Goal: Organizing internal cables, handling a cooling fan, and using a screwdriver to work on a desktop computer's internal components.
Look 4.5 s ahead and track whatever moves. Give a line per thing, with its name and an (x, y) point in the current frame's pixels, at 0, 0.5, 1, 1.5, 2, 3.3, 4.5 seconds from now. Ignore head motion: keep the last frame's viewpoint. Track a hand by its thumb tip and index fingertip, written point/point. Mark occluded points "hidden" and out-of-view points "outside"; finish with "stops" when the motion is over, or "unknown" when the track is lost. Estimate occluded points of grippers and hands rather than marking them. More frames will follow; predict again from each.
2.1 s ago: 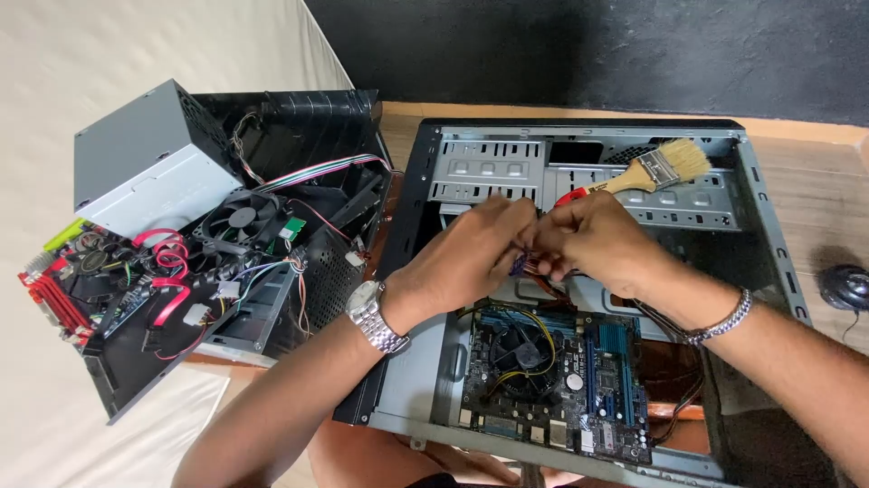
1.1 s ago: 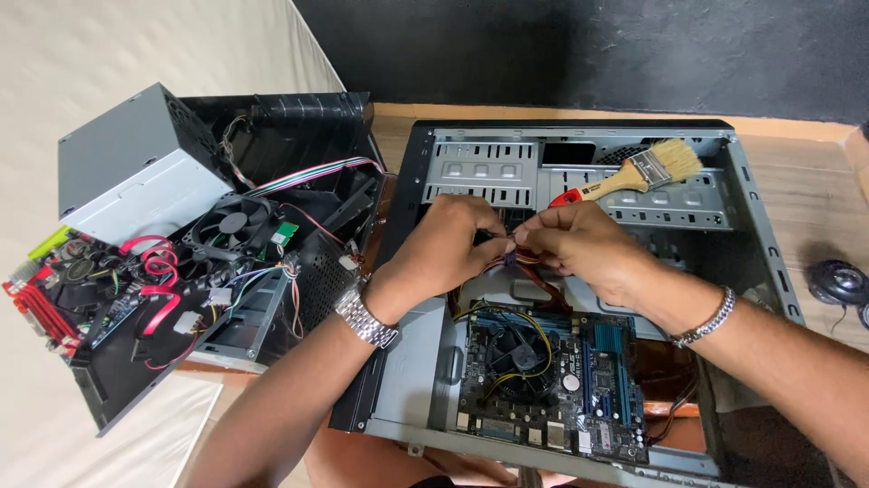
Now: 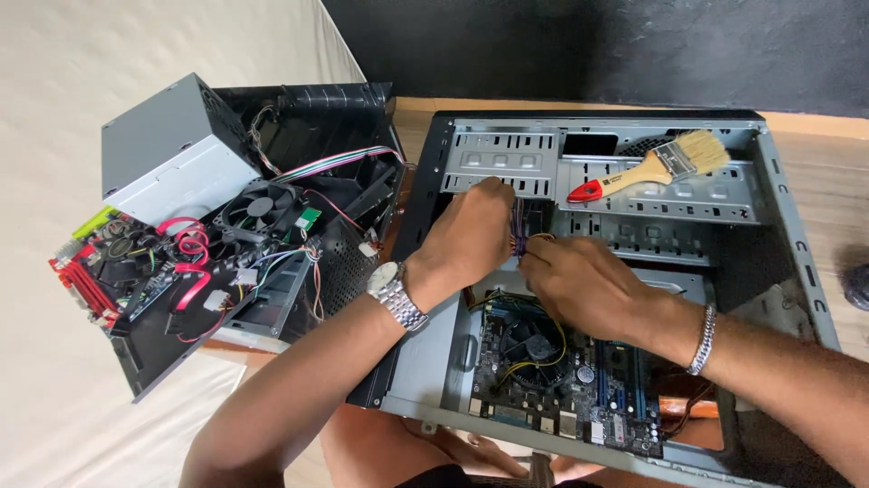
left hand: (505, 219)/(503, 218) (511, 214)/(497, 210) (511, 222)/(495, 225) (522, 220)/(518, 234) (519, 229)/(508, 243) (521, 218)/(531, 211) (513, 232)/(525, 218)
right hand: (519, 277)/(518, 282) (527, 269)/(522, 254) (534, 275)/(523, 266) (525, 269)/(529, 275) (524, 303)/(536, 306) (524, 246)/(523, 243) (533, 228)/(527, 221)

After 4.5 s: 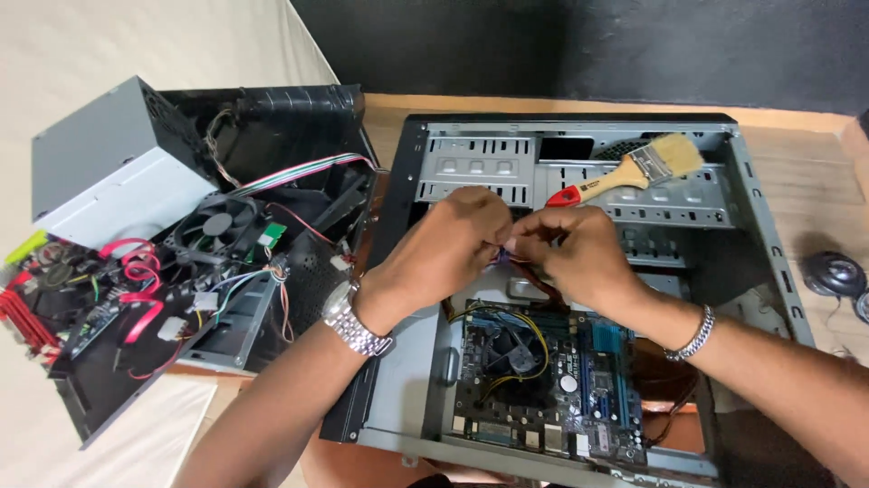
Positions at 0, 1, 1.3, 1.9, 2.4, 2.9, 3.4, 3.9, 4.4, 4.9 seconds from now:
red, orange and yellow power cable bundle: (504, 256) (501, 259) (501, 257) (490, 248) (491, 251) (497, 256) (492, 249) (493, 262) (487, 277) (495, 270)
left hand: (492, 247)/(504, 233) (493, 238)/(500, 228) (495, 249)/(500, 243) (479, 239)/(480, 227) (477, 231)/(478, 226) (486, 237)/(488, 236) (470, 265)/(474, 247) (455, 286)/(474, 265) (460, 294)/(454, 293) (491, 289)/(482, 279)
right hand: (512, 243)/(506, 235) (508, 248)/(513, 257) (509, 244)/(509, 252) (507, 282)/(517, 279) (503, 274)/(512, 262) (510, 273)/(512, 247) (522, 265)/(521, 250) (530, 284)/(522, 286) (525, 289)/(527, 295) (540, 287)/(549, 294)

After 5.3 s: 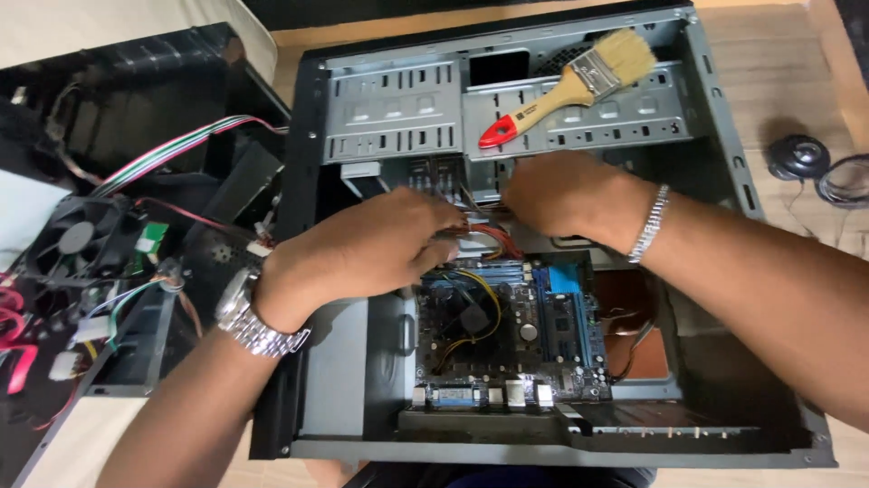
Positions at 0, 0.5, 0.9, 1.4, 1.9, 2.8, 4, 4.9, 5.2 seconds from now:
thin multicolored wire bundle: (486, 213) (506, 219) (514, 202) (544, 218) (531, 211) (541, 230) (534, 226) (551, 199) (547, 195)
left hand: (456, 240)/(463, 225) (473, 236)/(475, 259) (457, 225)/(445, 254) (508, 227)/(505, 223) (501, 214)/(476, 226) (521, 253)/(521, 247) (514, 228)/(511, 248) (535, 222)/(535, 224) (531, 215)/(535, 211)
right hand: (534, 205)/(550, 219) (521, 213)/(550, 238) (554, 215)/(571, 235) (554, 235)/(560, 234) (527, 217)/(543, 215) (547, 237)/(549, 236) (521, 218)/(519, 217) (521, 172)/(560, 193) (524, 164)/(563, 183)

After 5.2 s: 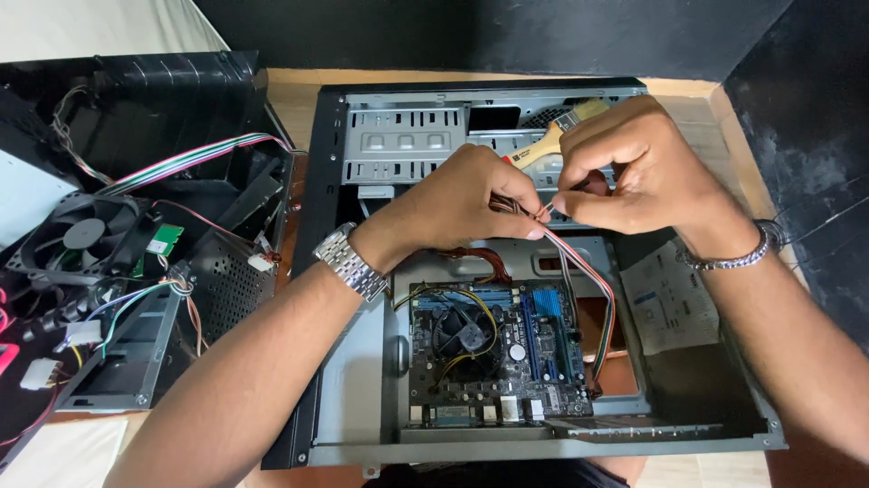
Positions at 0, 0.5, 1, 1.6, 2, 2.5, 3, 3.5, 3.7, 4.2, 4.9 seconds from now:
red, orange and yellow power cable bundle: (471, 253) (471, 253) (471, 253) (471, 253) (471, 253) (471, 253) (471, 253) hidden hidden hidden (419, 255)
yellow and black cable: (483, 304) (483, 304) (483, 304) (483, 304) (483, 304) (483, 304) (448, 296) (417, 307) (434, 289) (431, 287) (366, 301)
left hand: (546, 236)/(546, 234) (540, 244)/(533, 236) (544, 243)/(538, 239) (533, 241)/(528, 248) (530, 231)/(537, 217) (510, 208)/(483, 200) (468, 195)/(475, 197) (456, 192)/(434, 206) (438, 204)/(411, 244) (404, 275)/(401, 275) (347, 285)/(351, 265)
right hand: (545, 193)/(577, 209) (533, 222)/(555, 227) (544, 223)/(589, 228) (544, 208)/(596, 223) (531, 257)/(541, 223) (581, 252)/(575, 239) (465, 320)/(461, 297) (433, 322)/(402, 308) (428, 286)/(427, 279) (427, 271)/(418, 270) (477, 274)/(481, 277)

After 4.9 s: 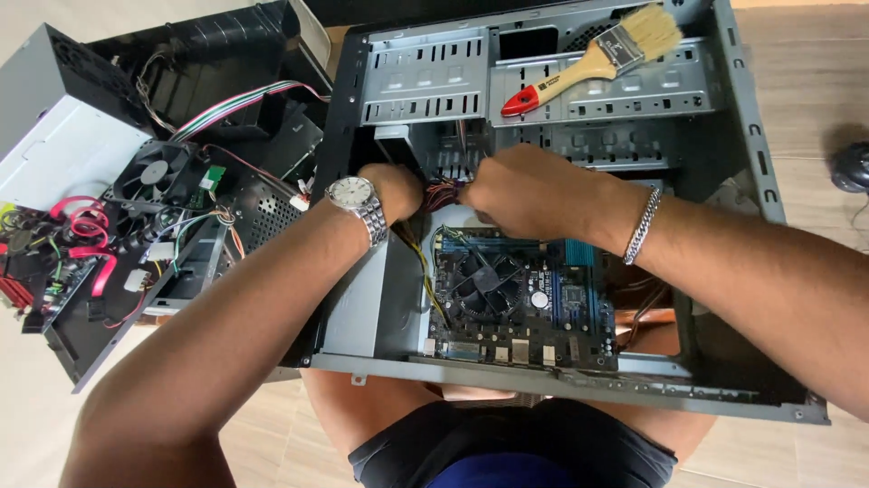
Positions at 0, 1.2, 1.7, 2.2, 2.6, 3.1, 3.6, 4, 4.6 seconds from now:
red, orange and yellow power cable bundle: (445, 194) (443, 162) stops
yellow and black cable: (411, 244) (474, 177) stops
open desktop computer case: (546, 206) hidden hidden (564, 159) (568, 165) (581, 168) (596, 161) (559, 150) (559, 150)
black cooling fan: (153, 174) (153, 174) (153, 174) (153, 174) (154, 199) (139, 185) (119, 194) (87, 167) (398, 139)
left hand: (392, 228)/(397, 208) (330, 407)/(302, 351) (255, 343)/(238, 324) (180, 208)/(157, 203) (185, 222)/(171, 219) (145, 206)/(142, 203) (103, 203)/(105, 202) (48, 220)/(55, 213) (248, 297)/(281, 279)

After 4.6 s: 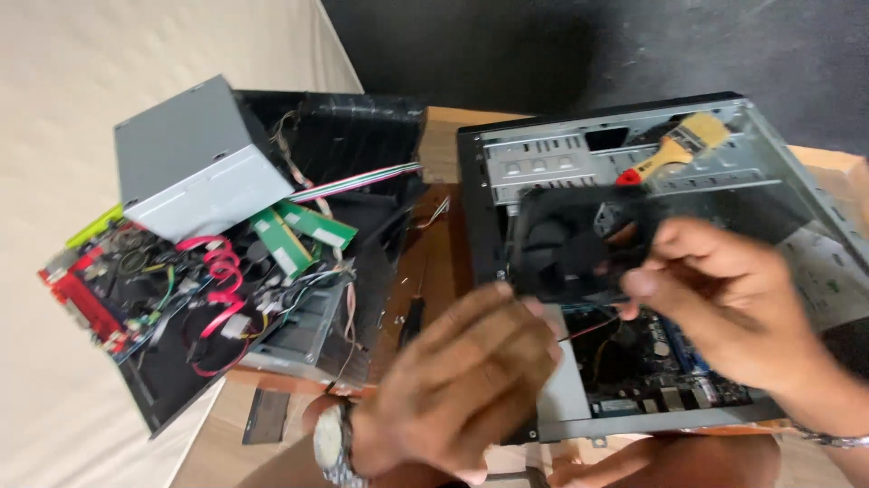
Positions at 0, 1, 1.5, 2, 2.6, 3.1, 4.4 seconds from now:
black cooling fan: (587, 247) (783, 276) (751, 293) (646, 247) (643, 251) (638, 258) (670, 317)
left hand: (547, 380)/(555, 366) (769, 315)/(820, 329) (722, 308)/(774, 336) (631, 258)/(673, 282) (628, 257)/(668, 280) (621, 261)/(658, 282) (650, 373)/(717, 270)
right hand: (630, 284)/(634, 286) (787, 322)/(803, 228) (774, 348)/(788, 283) outside/(475, 487) (426, 426)/(405, 410) (424, 406)/(425, 372) unknown

